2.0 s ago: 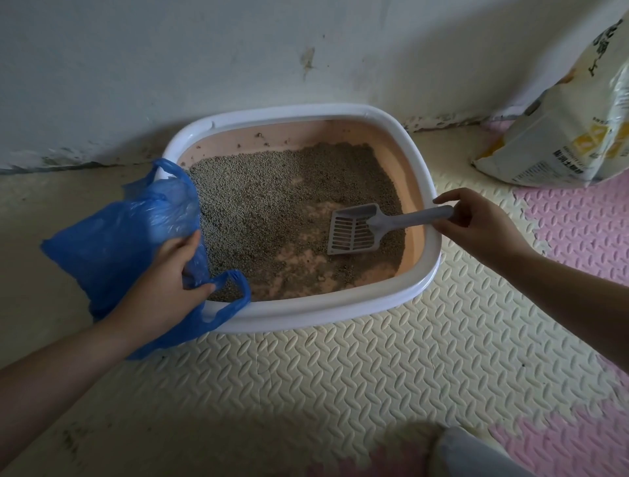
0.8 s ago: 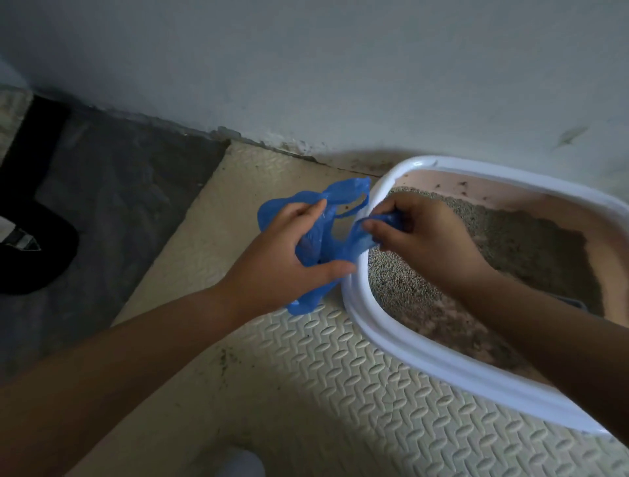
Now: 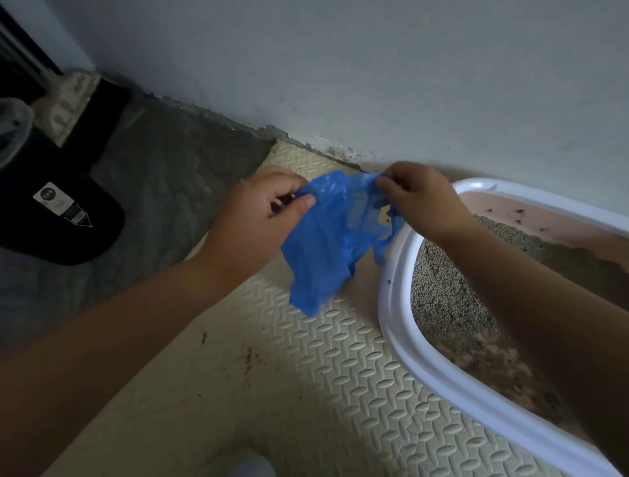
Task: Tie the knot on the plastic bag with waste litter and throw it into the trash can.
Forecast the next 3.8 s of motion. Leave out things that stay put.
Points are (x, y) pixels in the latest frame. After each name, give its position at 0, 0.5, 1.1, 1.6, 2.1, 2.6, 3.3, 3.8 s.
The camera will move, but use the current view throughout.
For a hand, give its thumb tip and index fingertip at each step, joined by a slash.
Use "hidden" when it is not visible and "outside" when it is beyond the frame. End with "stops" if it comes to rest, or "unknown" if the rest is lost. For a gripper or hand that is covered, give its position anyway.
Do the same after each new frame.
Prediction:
blue plastic waste bag: (327, 239) (313, 233) (316, 236) (324, 250) (340, 206) outside hidden hidden
left hand: (308, 195)/(309, 203) (311, 174)/(310, 179) (317, 172)/(327, 167) (333, 190)/(345, 183) (361, 232)/(350, 185) outside unknown
right hand: (378, 180)/(378, 194) (331, 163)/(339, 193) (343, 225)/(316, 191) (333, 209)/(328, 186) (339, 164)/(329, 169) unknown

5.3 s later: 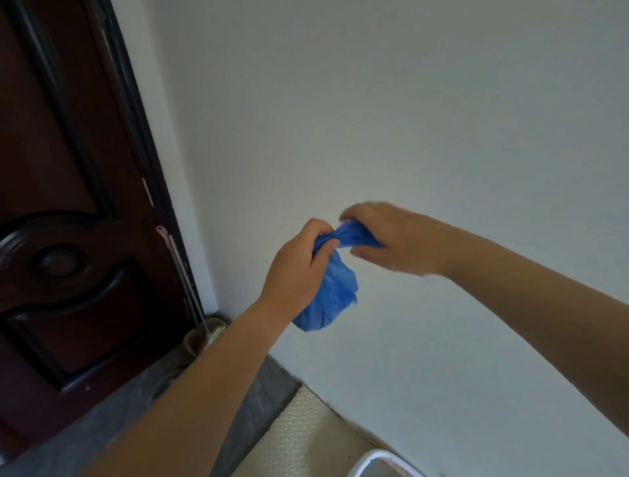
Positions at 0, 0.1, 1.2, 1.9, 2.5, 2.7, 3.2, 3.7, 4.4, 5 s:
blue plastic waste bag: (331, 275) (323, 269) (305, 300) (294, 309) (183, 315) (154, 321) (146, 333) (166, 365) (169, 377) (177, 387)
left hand: (334, 236)/(334, 238) (320, 232)/(321, 236) (300, 260)/(311, 251) (300, 270)/(299, 268) (181, 302)/(185, 287) (152, 312)/(155, 302) (146, 334)/(144, 327) (166, 366)/(164, 361) (170, 378)/(167, 371) (176, 372)/(176, 369)
right hand: (356, 249)/(345, 229) (355, 251)/(334, 208) (318, 262)/(314, 240) (300, 288)/(295, 275) (201, 302)/(193, 293) (168, 315)/(162, 308) (154, 341)/(154, 327) (171, 375)/(170, 358) (175, 387)/(173, 370) (188, 380)/(193, 366)

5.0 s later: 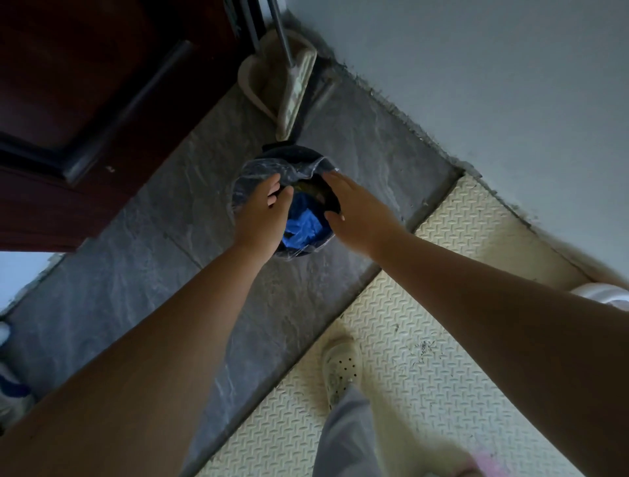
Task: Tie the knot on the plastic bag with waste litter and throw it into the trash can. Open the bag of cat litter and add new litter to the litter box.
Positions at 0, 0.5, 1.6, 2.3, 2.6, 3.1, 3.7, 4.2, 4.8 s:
right hand: (327, 209)/(325, 169) outside unknown

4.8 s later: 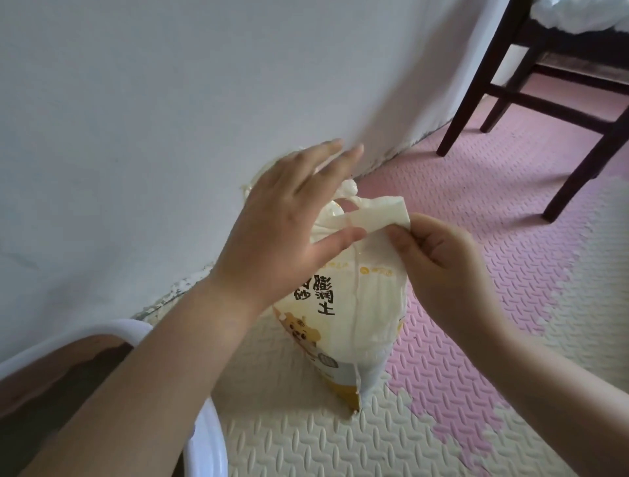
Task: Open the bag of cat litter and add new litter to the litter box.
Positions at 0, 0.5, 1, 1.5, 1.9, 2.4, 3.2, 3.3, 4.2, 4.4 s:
cream and yellow cat litter bag: (339, 290) (336, 289) (335, 308) (336, 340) (316, 347) (332, 359) (312, 359) (307, 358) (283, 361) (291, 365)
left hand: (362, 218)/(353, 156) (397, 251)/(387, 217) (385, 263)/(343, 280) (393, 253)/(350, 267) (436, 342)/(426, 274) (408, 368)/(411, 273) (382, 365)/(366, 339) (380, 363)/(361, 339) (316, 338)/(291, 327) (321, 348)/(297, 340)
right hand: (389, 228)/(373, 248) (377, 326)/(387, 300) (387, 306)/(384, 313) (386, 301)/(381, 305) (405, 331)/(403, 344) (400, 332)/(396, 324) (383, 457)/(426, 369) (381, 455)/(424, 370) (373, 429)/(405, 344) (378, 428)/(408, 352)

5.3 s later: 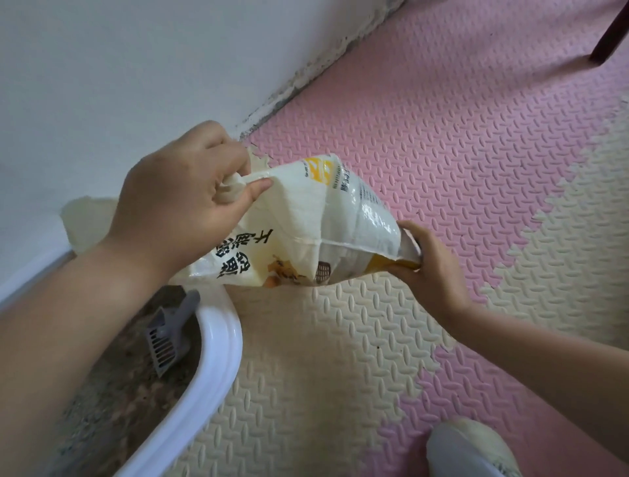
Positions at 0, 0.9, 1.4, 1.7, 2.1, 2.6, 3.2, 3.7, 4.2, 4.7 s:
cream and yellow cat litter bag: (275, 231) (282, 197) (267, 194) (238, 189) (156, 190) (46, 240) (79, 265) (76, 263) (87, 262) (93, 263)
left hand: (271, 178)/(242, 183) (282, 115)/(253, 120) (250, 119)/(217, 134) (211, 74)/(171, 89) (47, 22)/(2, 44) outside outside outside outside (2, 197)/outside
right hand: (380, 264)/(395, 221) (378, 205)/(417, 171) (344, 178)/(366, 174) (334, 151)/(362, 151) (277, 107)/(311, 111) (142, 66)/(197, 84) (89, 101)/(146, 108) (46, 96)/(122, 108) (44, 90)/(121, 104) (47, 103)/(129, 118)

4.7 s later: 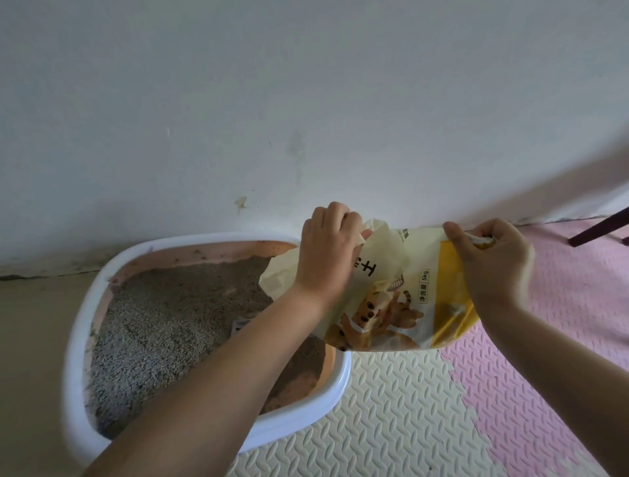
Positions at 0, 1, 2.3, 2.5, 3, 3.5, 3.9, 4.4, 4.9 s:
cream and yellow cat litter bag: (378, 287) (377, 286) (366, 282) (365, 282) (359, 278) (359, 277) (355, 276) stops
left hand: (359, 227)/(347, 233) (350, 227)/(338, 234) (330, 225)/(319, 234) (333, 222)/(320, 232) (321, 215)/(311, 229) (321, 215)/(313, 227) (313, 218)/(305, 230) (312, 220)/(303, 233) (310, 214)/(304, 228)
right hand: (448, 222)/(466, 245) (436, 218)/(461, 240) (426, 203)/(451, 220) (423, 202)/(449, 221) (410, 192)/(437, 210) (416, 188)/(441, 208) (409, 193)/(436, 209) (398, 192)/(427, 208) (404, 185)/(434, 203)

